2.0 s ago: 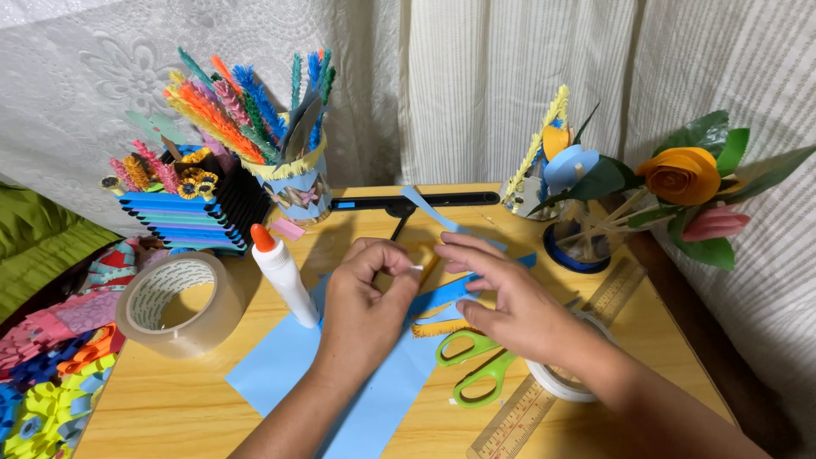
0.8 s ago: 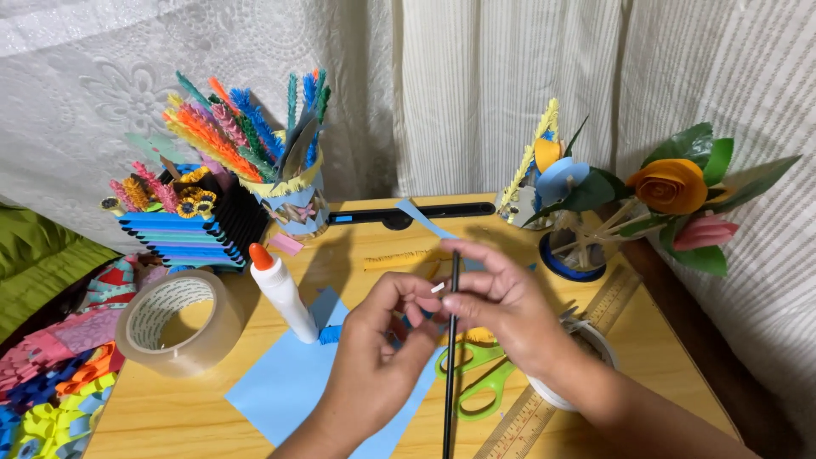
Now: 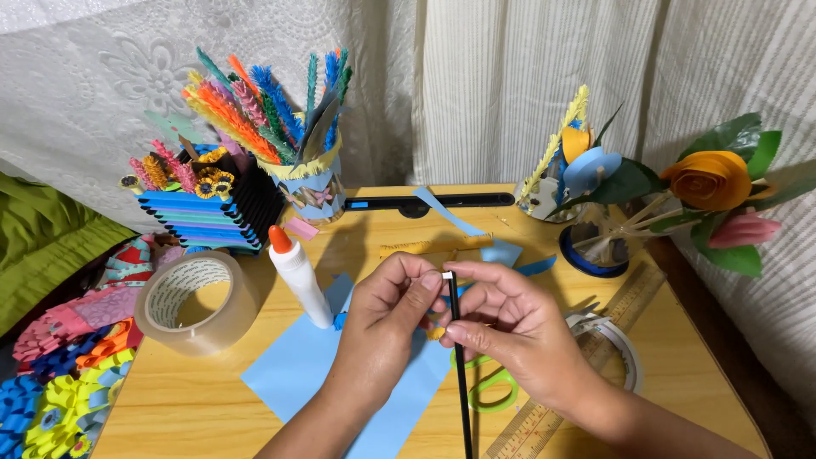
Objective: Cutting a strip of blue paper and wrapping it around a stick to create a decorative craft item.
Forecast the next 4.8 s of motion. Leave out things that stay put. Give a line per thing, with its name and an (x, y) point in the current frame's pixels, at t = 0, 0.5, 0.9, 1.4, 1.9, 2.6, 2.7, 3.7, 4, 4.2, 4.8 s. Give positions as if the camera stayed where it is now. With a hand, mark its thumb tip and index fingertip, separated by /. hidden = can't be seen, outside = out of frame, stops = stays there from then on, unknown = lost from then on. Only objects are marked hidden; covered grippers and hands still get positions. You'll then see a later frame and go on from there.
black stick: (460, 367) (462, 368) (460, 373) (458, 373) (458, 376) (459, 376) (459, 375) (464, 362) (463, 348) (449, 344) (459, 339)
small piece of white tape: (446, 275) (452, 282) (448, 287) (448, 291) (448, 292) hidden hidden (461, 266) (484, 246) (492, 245) (506, 251)
left hand: (433, 277)/(440, 292) (438, 282)/(443, 298) (436, 285)/(438, 304) (435, 287)/(435, 307) (440, 289)/(429, 307) (446, 287)/(436, 299) (447, 286)/(435, 299) (456, 297)/(439, 309) (491, 339)/(476, 327) (478, 327)/(468, 342) (484, 332)/(474, 341)
right hand: (451, 332)/(448, 270) (444, 336)/(448, 268) (437, 346)/(443, 272) (437, 350)/(443, 277) (435, 352)/(442, 278) (441, 344)/(440, 269) (441, 344)/(442, 265) (457, 323)/(468, 274) (471, 301)/(487, 256) (475, 301)/(480, 248) (511, 262)/(497, 249)

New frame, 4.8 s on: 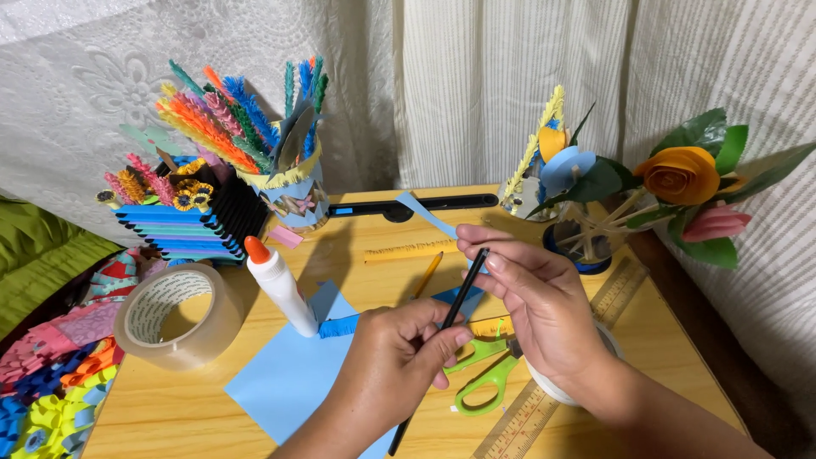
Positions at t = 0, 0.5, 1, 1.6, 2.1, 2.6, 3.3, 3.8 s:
black stick: (441, 342) (447, 318) (440, 307) (410, 334) (378, 322) (438, 327) (546, 293) (525, 317)
blue fringed paper strip: (445, 297) (445, 297) (445, 297) (445, 297) (445, 297) (445, 297) (435, 311) (398, 293)
left hand: (466, 334)/(457, 343) (460, 325)/(429, 352) (446, 316)/(438, 299) (433, 302)/(445, 299) (394, 274)/(408, 273) (447, 301)/(454, 325) (419, 319)/(412, 316) (401, 282)/(383, 299)
right hand: (490, 263)/(475, 250) (495, 261)/(488, 260) (494, 260)/(488, 258) (489, 255)/(493, 259) (493, 269)/(472, 243) (469, 277)/(455, 281) (529, 220)/(495, 214) (481, 256)/(447, 240)

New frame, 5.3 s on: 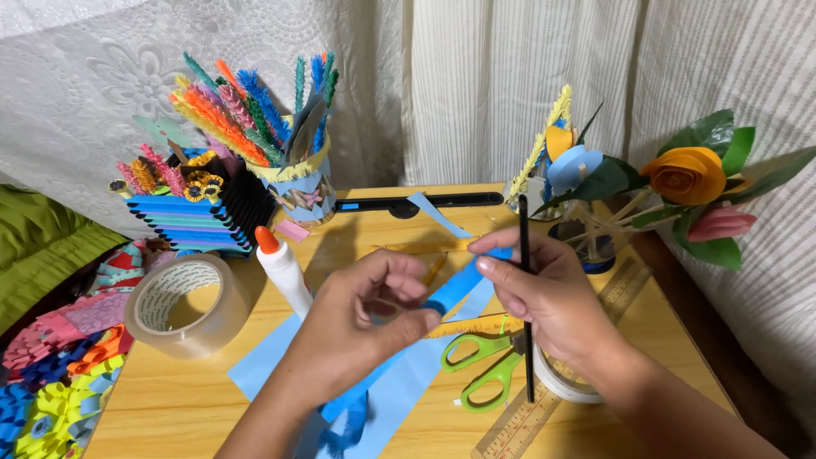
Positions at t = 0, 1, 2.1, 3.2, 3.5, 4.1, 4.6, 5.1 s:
black stick: (527, 300) (501, 339) (498, 331) (496, 352) (483, 360) (474, 367) stops
blue fringed paper strip: (386, 363) (346, 390) (374, 405) (417, 273) (414, 274) (402, 285) stops
left hand: (438, 321)/(427, 281) (421, 287)/(416, 284) (451, 325)/(446, 322) (420, 281)/(420, 293) (417, 282)/(416, 299) (418, 282)/(415, 299) (419, 283)/(416, 305) (420, 283)/(417, 305)
right hand: (481, 263)/(474, 253) (484, 264)/(449, 267) (471, 282)/(455, 262) (463, 300)/(458, 249) (458, 303)/(461, 250) (454, 315)/(454, 266) (449, 319)/(447, 272) (448, 320)/(446, 273)

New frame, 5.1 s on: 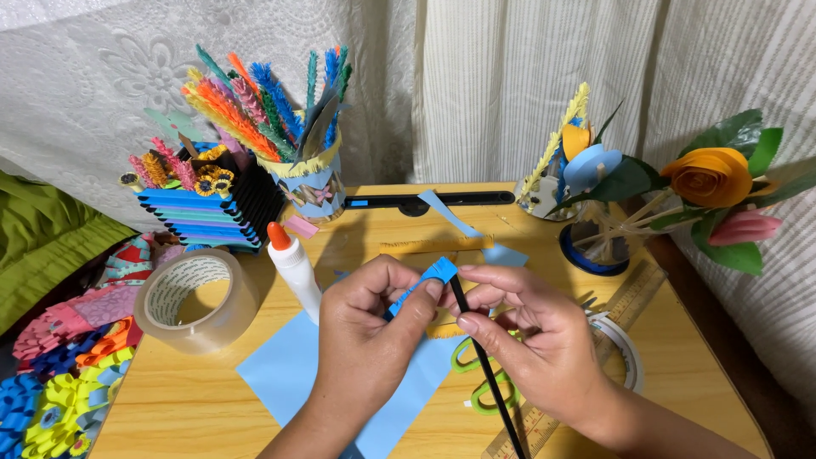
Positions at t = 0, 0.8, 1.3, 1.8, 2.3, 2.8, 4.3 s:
right hand: (465, 321)/(463, 273) (463, 323)/(461, 271) (463, 322)/(458, 271) (470, 309)/(456, 271) (470, 308)/(458, 272) (478, 307)/(459, 276) (476, 304)/(454, 277)

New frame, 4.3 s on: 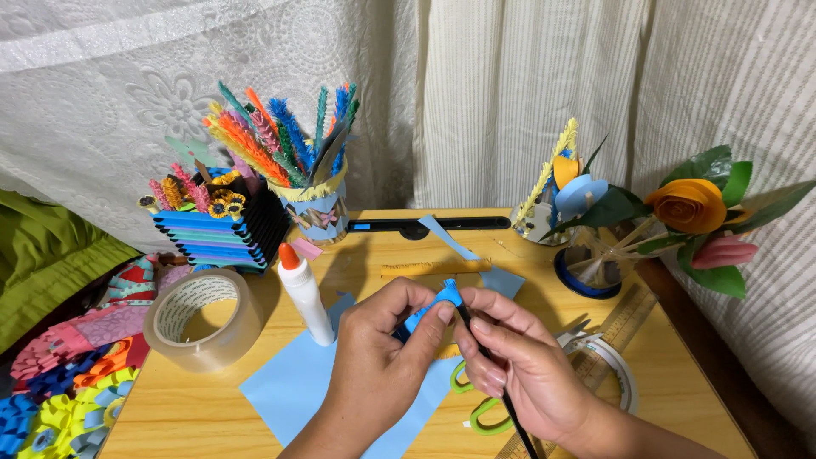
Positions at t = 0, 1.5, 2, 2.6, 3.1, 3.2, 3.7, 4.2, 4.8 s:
black stick: (502, 389) (499, 378) (498, 378) (507, 377) (494, 375) (497, 379) (499, 382) (494, 376) (491, 377)
left hand: (447, 307)/(436, 326) (448, 305)/(436, 316) (443, 304)/(430, 317) (441, 304)/(426, 318) (444, 304)/(433, 318) (443, 305)/(433, 318) (453, 307)/(442, 323) (438, 307)/(425, 277) (439, 303)/(420, 273)
right hand: (476, 325)/(455, 299) (479, 323)/(465, 287) (479, 321)/(474, 289) (478, 332)/(479, 316) (474, 328)/(476, 318) (475, 329)/(472, 317) (471, 345)/(469, 315) (473, 330)/(468, 307) (472, 325)/(471, 315)

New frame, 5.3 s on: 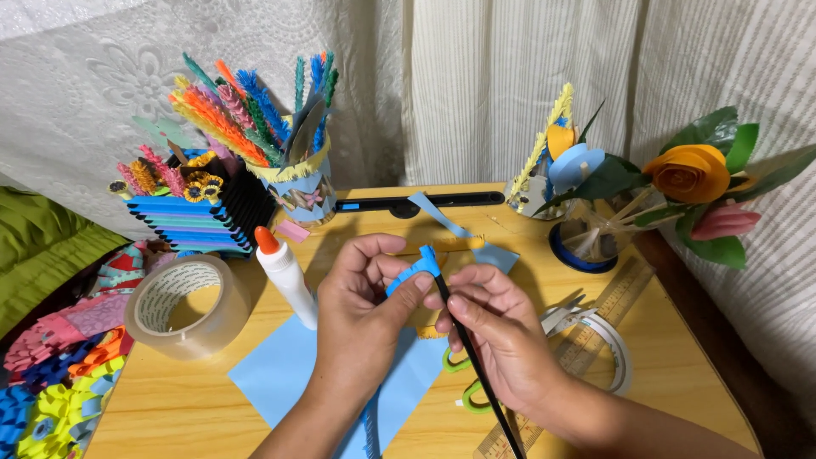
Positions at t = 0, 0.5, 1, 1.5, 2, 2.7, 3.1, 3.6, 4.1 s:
black stick: (476, 358) (477, 331) (461, 344) (456, 350) stops
blue fringed paper strip: (400, 280) (384, 368) (386, 372) (383, 357) (387, 355) (387, 363) (389, 368) (388, 369) (390, 357)
left hand: (426, 277)/(405, 249) (435, 245)/(409, 207) (435, 250)/(402, 210) (418, 255)/(390, 213) (420, 254)/(390, 213) (425, 255)/(390, 215) (427, 256)/(391, 213) (425, 256)/(391, 213) (436, 256)/(400, 212)
right hand: (452, 304)/(454, 283) (454, 268)/(447, 252) (443, 305)/(443, 250) (438, 313)/(439, 253) (442, 312)/(441, 248) (442, 310)/(450, 252) (441, 310)/(451, 250) (442, 310)/(448, 253) (441, 310)/(439, 255)

